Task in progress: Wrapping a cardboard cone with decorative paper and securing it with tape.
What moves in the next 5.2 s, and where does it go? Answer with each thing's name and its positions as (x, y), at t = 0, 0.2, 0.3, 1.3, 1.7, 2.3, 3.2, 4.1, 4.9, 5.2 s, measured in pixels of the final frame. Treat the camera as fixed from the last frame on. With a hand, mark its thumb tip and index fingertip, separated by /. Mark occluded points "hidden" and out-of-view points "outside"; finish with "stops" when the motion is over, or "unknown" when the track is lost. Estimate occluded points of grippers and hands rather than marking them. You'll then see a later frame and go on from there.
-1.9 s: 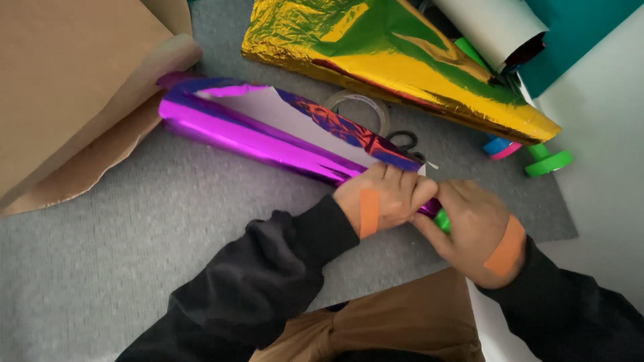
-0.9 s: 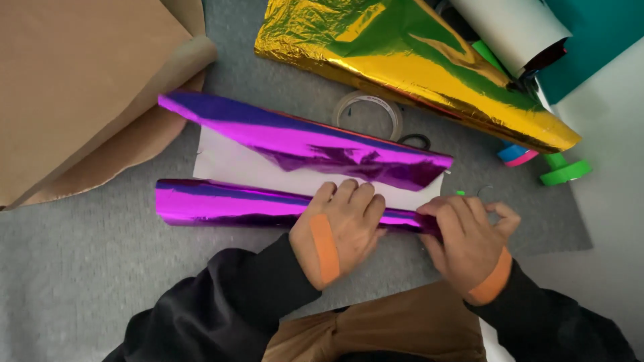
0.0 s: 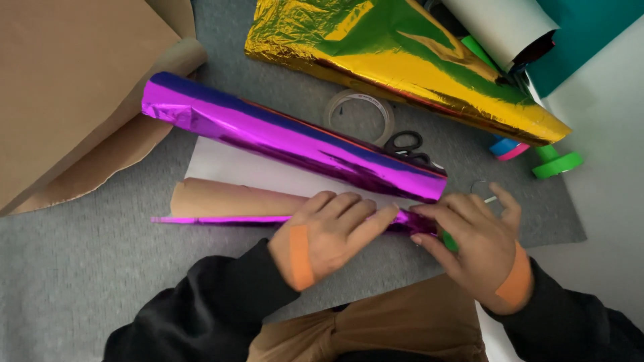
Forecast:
cardboard cone with green mouthpiece: (287, 206) (318, 210) (309, 210) (312, 211) (308, 214) (322, 213) (321, 209) (307, 214) (309, 214) (310, 221)
purple foil sheet: (302, 161) (303, 162) (304, 162) (317, 168) (304, 158) (304, 159) (308, 157) (315, 151) (317, 150) (313, 156)
left hand: (364, 224)/(390, 204) (318, 253)/(321, 191) (301, 254)/(298, 191) (298, 235)/(286, 200) (299, 252)/(288, 193) (297, 230)/(309, 194) (319, 229)/(330, 203) (424, 222)/(441, 206) (424, 235)/(417, 209) (419, 227)/(416, 223)
right hand: (415, 231)/(417, 209) (419, 237)/(422, 216) (419, 241)/(426, 219) (452, 217)/(455, 214) (436, 217)/(433, 212) (449, 218)/(453, 218) (452, 204)/(459, 195) (452, 198)/(470, 177) (437, 237)/(448, 217) (438, 239)/(443, 233)

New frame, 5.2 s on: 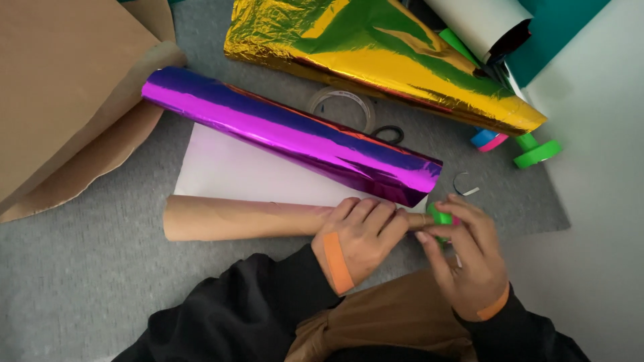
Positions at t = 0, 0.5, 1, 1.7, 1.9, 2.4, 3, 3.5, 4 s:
cardboard cone with green mouthpiece: (297, 220) (297, 213) (299, 213) (297, 190) (293, 192) (282, 187) (282, 161) (275, 156) (261, 155)
purple foil sheet: (297, 156) (302, 153) (305, 152) (308, 143) (304, 147) (293, 161) (282, 150) (281, 141) (266, 141)
left hand: (404, 223)/(401, 218) (398, 217)/(413, 217) (408, 223)/(415, 204) (413, 209)/(411, 189) (408, 201)/(407, 198) (414, 201)/(409, 205) (421, 212)/(412, 207) (411, 211)/(405, 207) (408, 216)/(395, 209)
right hand: (424, 234)/(428, 227) (428, 216)/(431, 216) (421, 226)/(425, 213) (429, 203)/(426, 193) (422, 211)/(432, 198) (423, 218)/(435, 205) (423, 212)/(427, 213) (405, 223)/(428, 223) (402, 221)/(413, 215)

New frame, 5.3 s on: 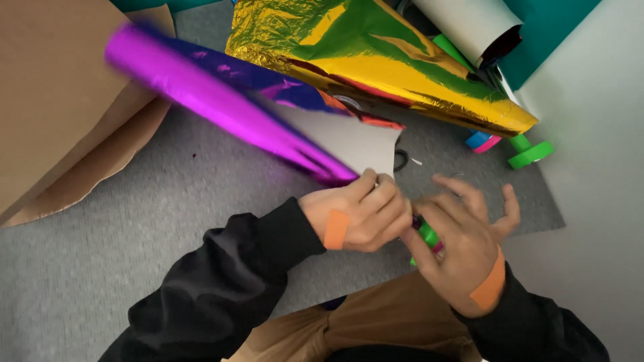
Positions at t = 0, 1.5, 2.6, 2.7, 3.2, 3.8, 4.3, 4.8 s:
cardboard cone with green mouthpiece: (262, 133) (224, 114) (281, 83) (280, 83) (310, 82) (292, 122) (324, 119) (273, 79)
purple foil sheet: (267, 116) (239, 94) (290, 73) (289, 72) (315, 77) (327, 111) (356, 114) (293, 68)
left hand: (409, 219)/(399, 200) (404, 207)/(400, 220) (365, 140)/(356, 127) (364, 141)/(352, 126) (355, 150)/(360, 132) (319, 215)/(327, 201) (335, 202)/(344, 188) (303, 96)/(307, 86)
right hand: (400, 218)/(412, 219) (389, 241)/(414, 204) (385, 182)/(402, 164) (386, 184)/(403, 161) (362, 210)/(408, 199) (382, 104)/(388, 117) (409, 8)/(470, 26) (340, 194)/(358, 161)

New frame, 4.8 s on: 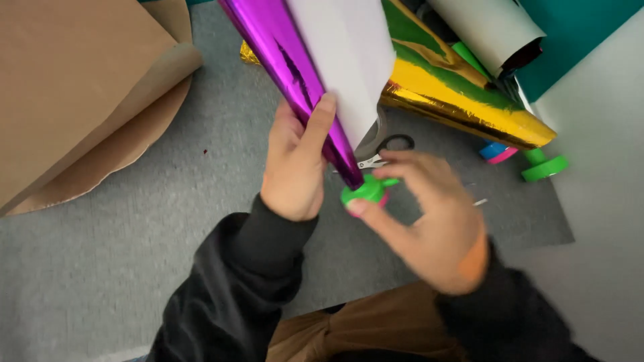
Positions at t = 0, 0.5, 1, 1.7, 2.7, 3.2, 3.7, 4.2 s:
cardboard cone with green mouthpiece: (297, 80) (282, 82) (326, 85) (319, 96) (329, 108) (308, 97) (285, 91) (304, 93)
purple foil sheet: (317, 70) (292, 77) (326, 85) (319, 96) (329, 103) (306, 92) (283, 86) (302, 88)
left hand: (326, 99)/(328, 89) (334, 114)/(338, 116) (325, 115)/(359, 95) (348, 140)/(359, 132) (340, 130)/(364, 131) (330, 110)/(341, 114) (306, 96)/(309, 112) (332, 117)/(341, 127)
right hand: (357, 201)/(377, 167) (348, 179)/(359, 170) (361, 185)/(352, 187) (362, 200)/(339, 209) (368, 201)/(339, 208) (384, 192)/(359, 170) (348, 230)/(357, 176) (341, 198)/(342, 188)

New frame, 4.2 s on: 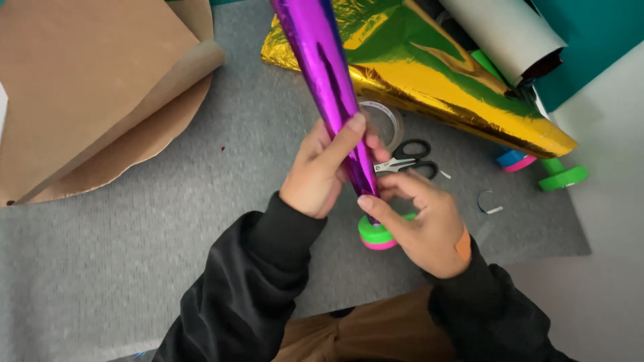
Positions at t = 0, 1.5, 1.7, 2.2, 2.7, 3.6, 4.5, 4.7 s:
cardboard cone with green mouthpiece: (334, 96) (273, 71) (261, 78) (260, 85) (273, 83) (297, 85) (303, 87) (311, 88)
purple foil sheet: (332, 90) (271, 61) (259, 68) (258, 76) (272, 74) (298, 75) (304, 78) (311, 79)
roll of clear tape: hidden (330, 89) (316, 107) (315, 111) (325, 118) (340, 127) (343, 136) (346, 139)
left hand: (361, 120)/(369, 131) (315, 83)/(313, 115) (307, 86)/(298, 123) (316, 105)/(298, 132) (325, 108)/(299, 139) (341, 119)/(317, 144) (343, 125)/(321, 148) (349, 127)/(326, 151)
right hand: (364, 201)/(364, 191) (354, 126)/(349, 109) (338, 147)/(338, 132) (333, 151)/(330, 140) (338, 158)/(327, 148) (355, 144)/(346, 158) (361, 134)/(365, 115) (362, 129)/(369, 118)

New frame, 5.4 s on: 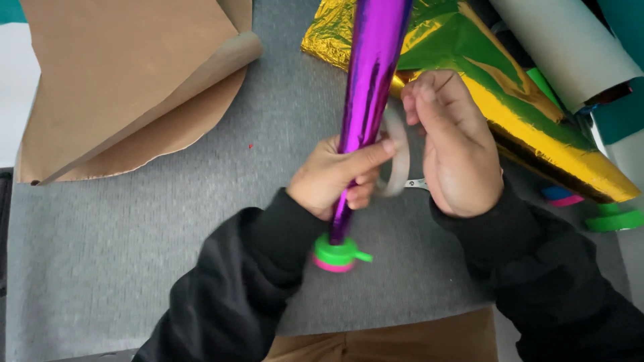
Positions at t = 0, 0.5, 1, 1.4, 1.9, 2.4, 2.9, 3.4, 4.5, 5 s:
cardboard cone with green mouthpiece: (366, 101) (351, 99) (336, 89) (331, 89) (342, 90) (357, 97) (310, 88) (357, 102) (383, 110) (374, 110)
purple foil sheet: (369, 85) (354, 85) (340, 79) (332, 79) (344, 80) (363, 84) (310, 78) (362, 86) (390, 94) (381, 95)
roll of clear tape: (392, 151) (370, 176) (373, 164) (374, 173) (369, 186) (364, 197) (371, 280) stops
black-handled scissors: (421, 184) (421, 184) (421, 184) (442, 188) (454, 177) (421, 175) (449, 155) (446, 172) stops
small strip of clear tape: hidden hidden hidden hidden hidden (388, 148) (361, 112) (391, 170) (391, 160) (445, 147)
left hand: (396, 147)/(362, 166) (399, 137)/(398, 117) (378, 127)/(368, 132) (374, 128)/(365, 129) (381, 141)/(374, 140) (387, 152)/(383, 155) (363, 126)/(358, 121) (387, 173)/(401, 158) (391, 182)/(360, 189) (372, 167)/(415, 163)
right hand: (428, 89)/(419, 100) (406, 112)/(410, 100) (459, 141)/(447, 132) (471, 203)/(443, 166) (473, 217)/(466, 145) (440, 212)/(431, 142) (453, 190)/(451, 151) (430, 178)/(424, 166) (402, 171)/(392, 163) (463, 133)/(452, 124)

